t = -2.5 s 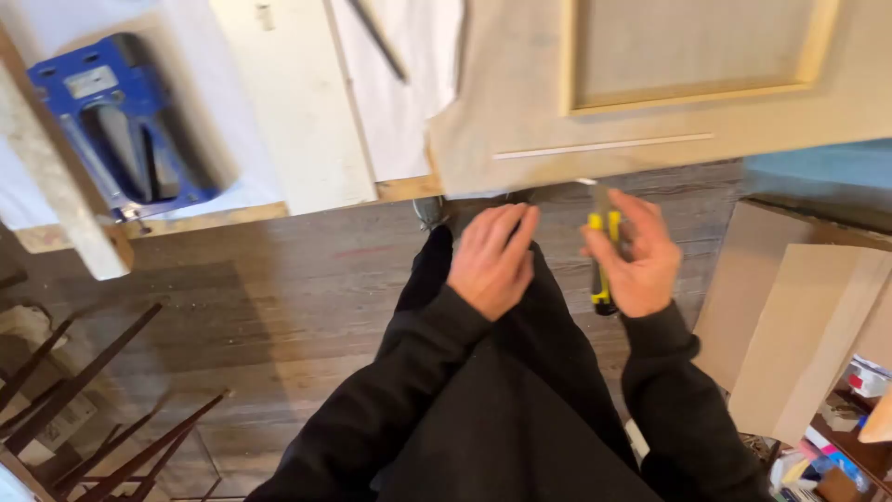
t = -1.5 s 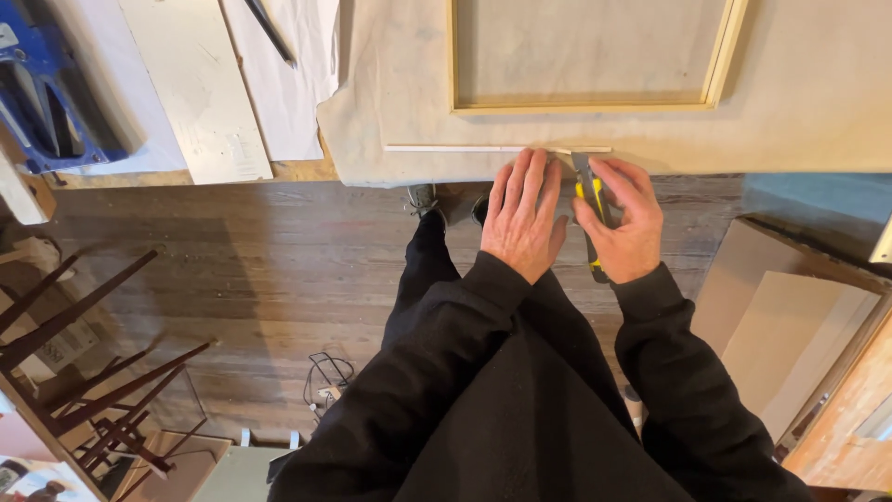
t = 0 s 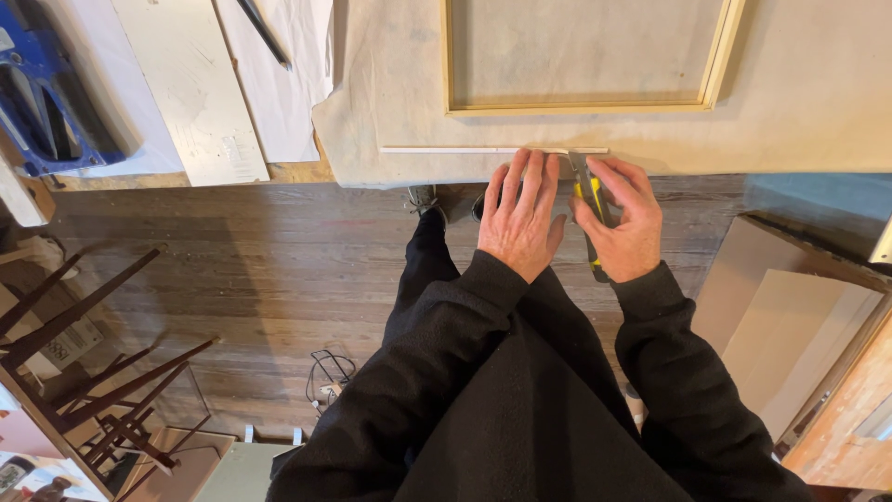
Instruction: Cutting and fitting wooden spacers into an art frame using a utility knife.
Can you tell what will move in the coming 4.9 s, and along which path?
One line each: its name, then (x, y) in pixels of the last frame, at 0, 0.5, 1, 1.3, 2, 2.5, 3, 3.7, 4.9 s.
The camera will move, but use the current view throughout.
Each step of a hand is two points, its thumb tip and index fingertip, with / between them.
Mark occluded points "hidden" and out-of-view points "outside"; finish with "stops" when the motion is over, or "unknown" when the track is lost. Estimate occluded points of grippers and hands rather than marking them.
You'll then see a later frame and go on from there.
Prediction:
yellow and black utility knife: (592, 213) (592, 212) (590, 214) (589, 215) (845, 70) (792, 105) stops
left hand: (560, 212)/(554, 154) (561, 211)/(556, 150) (558, 205)/(557, 150) (556, 202)/(554, 151) (551, 219)/(554, 169) (529, 198)/(547, 165) (529, 213)/(537, 168) (529, 223)/(531, 179) (471, 214)/(458, 172)
right hand: (570, 195)/(591, 157) (569, 194)/(590, 155) (569, 197)/(589, 157) (569, 197)/(588, 158) (843, 50)/outside (560, 145)/(565, 145) (555, 151)/(565, 152) (576, 158)/(577, 159) (505, 162)/(507, 156)

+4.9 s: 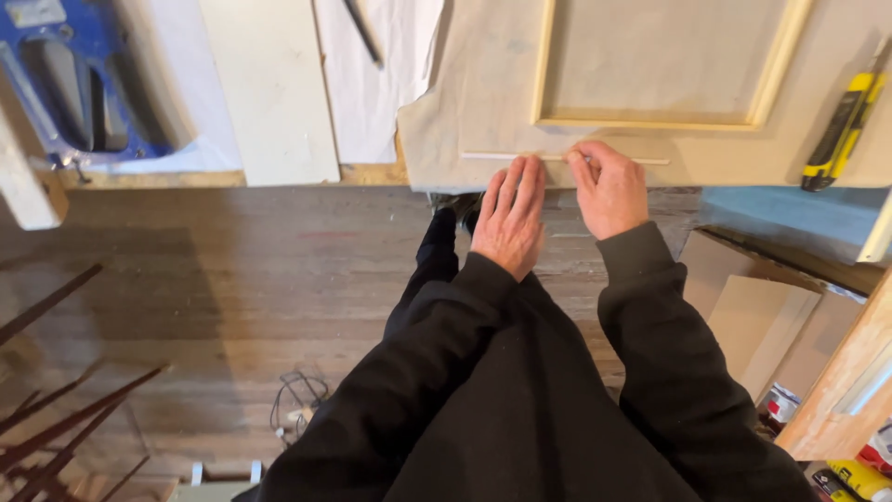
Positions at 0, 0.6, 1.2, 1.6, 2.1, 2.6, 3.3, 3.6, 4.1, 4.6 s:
thin white wooden spacer strip: (563, 158) (560, 161) (561, 163) (564, 160) (566, 161) (567, 161) (569, 164) (561, 158) (655, 197) (412, 418)
left hand: (533, 212)/(536, 168) (535, 205)/(541, 167) (528, 206)/(542, 169) (526, 205)/(542, 167) (539, 213)/(552, 178) (542, 220)/(555, 179) (538, 211)/(550, 172) (547, 162)/(560, 148) (588, 267)/(589, 248) (387, 423)/(379, 384)
right hand: (580, 161)/(579, 156) (588, 154)/(587, 151) (567, 164)/(566, 162) (573, 159)/(577, 159) (509, 161)/(512, 157) (517, 153)/(519, 147) (634, 198)/(629, 193) (610, 223)/(612, 213) (604, 248)/(609, 230) (423, 428)/(415, 423)

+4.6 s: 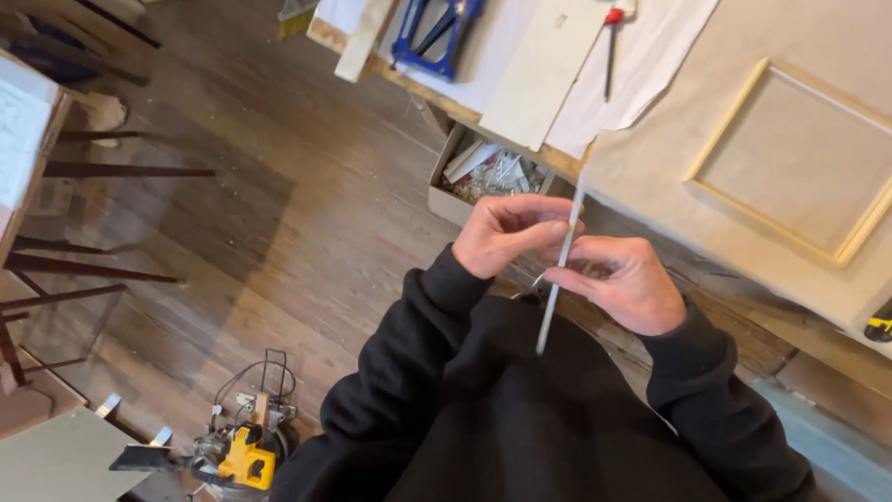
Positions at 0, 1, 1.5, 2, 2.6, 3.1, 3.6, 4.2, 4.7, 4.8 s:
thin white wooden spacer strip: (564, 251) (398, 206) (396, 190) (381, 189) (354, 214) (380, 198) (376, 180) (378, 176) stops
left hand: (566, 231)/(574, 206) (402, 196)/(398, 178) (400, 179)/(403, 160) (383, 180)/(386, 162) (334, 199)/(335, 187) (360, 179)/(364, 168) (381, 192)/(388, 175) (386, 186)/(396, 174) stops
right hand: (551, 276)/(549, 268) (378, 181)/(373, 162) (378, 165)/(370, 138) (364, 153)/(354, 146) (490, 187)/(497, 184) (408, 242)/(419, 211) (382, 198)/(376, 191) (383, 196)/(380, 188) stops

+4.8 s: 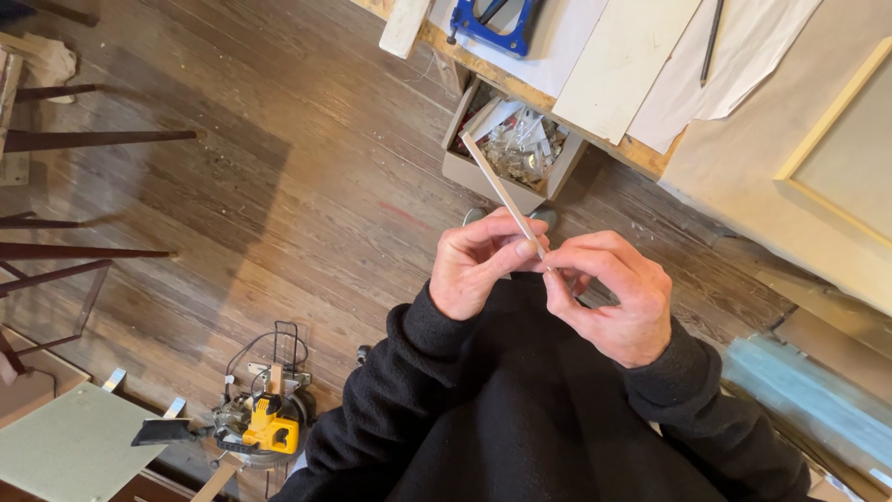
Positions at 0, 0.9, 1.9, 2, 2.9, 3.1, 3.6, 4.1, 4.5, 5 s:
thin white wooden spacer strip: (528, 231) (520, 232) (453, 232) (457, 230) (455, 196) (461, 191) (466, 181) (464, 178) (466, 182) (425, 184)
left hand: (531, 242)/(539, 223) (516, 235)/(526, 216) (446, 229)/(447, 211) (448, 229)/(450, 211) (508, 265)/(515, 244) (514, 264)/(521, 242) (519, 255)/(528, 234) (516, 255)/(524, 232) (507, 249)/(517, 224) (464, 231)/(465, 209)
right hand: (546, 266)/(548, 258) (540, 270)/(548, 261) (575, 184)/(584, 178) (572, 210)/(577, 206) (525, 283)/(528, 281) (529, 283)/(529, 278) (536, 274)/(539, 269) (532, 275)/(536, 262) (535, 269)/(536, 261) (544, 208)/(544, 208)

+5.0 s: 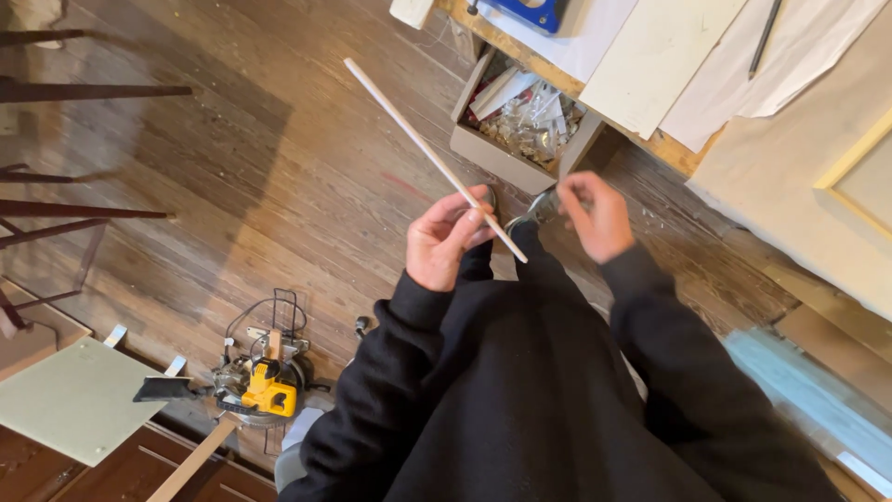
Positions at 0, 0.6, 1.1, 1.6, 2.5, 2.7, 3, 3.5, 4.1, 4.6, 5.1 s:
thin white wooden spacer strip: (438, 162) (411, 189) (419, 192) (470, 199) (842, 311) outside outside (864, 276) (809, 250) (801, 251) (789, 248)
left hand: (478, 214)/(480, 191) (468, 230)/(470, 207) (475, 224)/(486, 201) (497, 233)/(518, 208) (875, 356)/outside (659, 284)/(642, 259) (522, 341)/(496, 359) (726, 334)/(733, 304) (753, 272)/(796, 229) (743, 268)/(782, 226) (735, 252)/(777, 226)
right hand: (561, 191)/(561, 191) (535, 224)/(531, 209) (537, 252)/(542, 247) (572, 277)/(579, 273) outside outside outside outside (861, 291)/(870, 283) (853, 291)/(860, 284) (826, 283)/(837, 280)

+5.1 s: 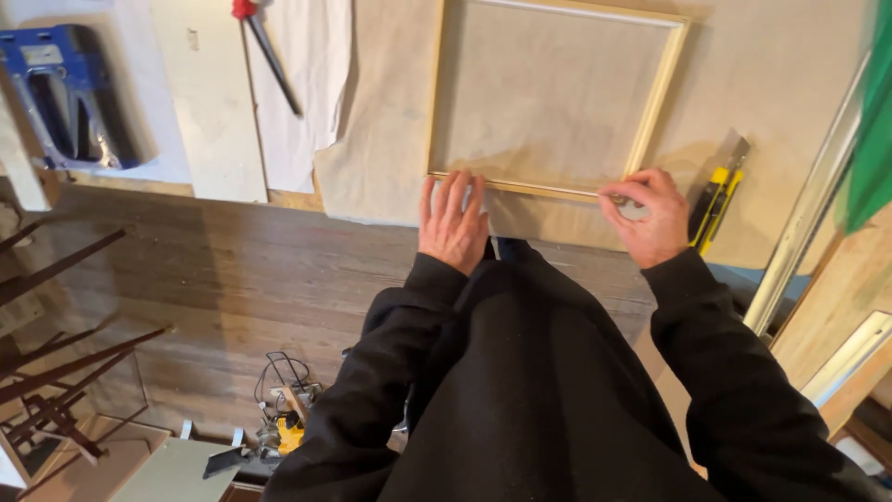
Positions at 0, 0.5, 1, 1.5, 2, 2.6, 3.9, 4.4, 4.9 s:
light wooden picture frame: (552, 96) (552, 96) (552, 96) (552, 96) (552, 96) (552, 96) (557, 137) (542, 117) (530, 116)
left hand: (483, 212)/(481, 177) (481, 202)/(480, 175) (474, 181)/(480, 178) (473, 184)/(476, 184) (474, 180)/(474, 180) (477, 190)/(444, 148) (567, 238)/(544, 208) (487, 159)/(452, 124) (476, 144)/(447, 105)
right hand: (600, 197)/(603, 190) (595, 201)/(604, 185) (598, 199)/(602, 193) (604, 205)/(601, 194) (531, 193)/(529, 183) (485, 207)/(462, 177) (602, 78)/(591, 52) (604, 167)/(626, 128) (582, 161)/(601, 133)

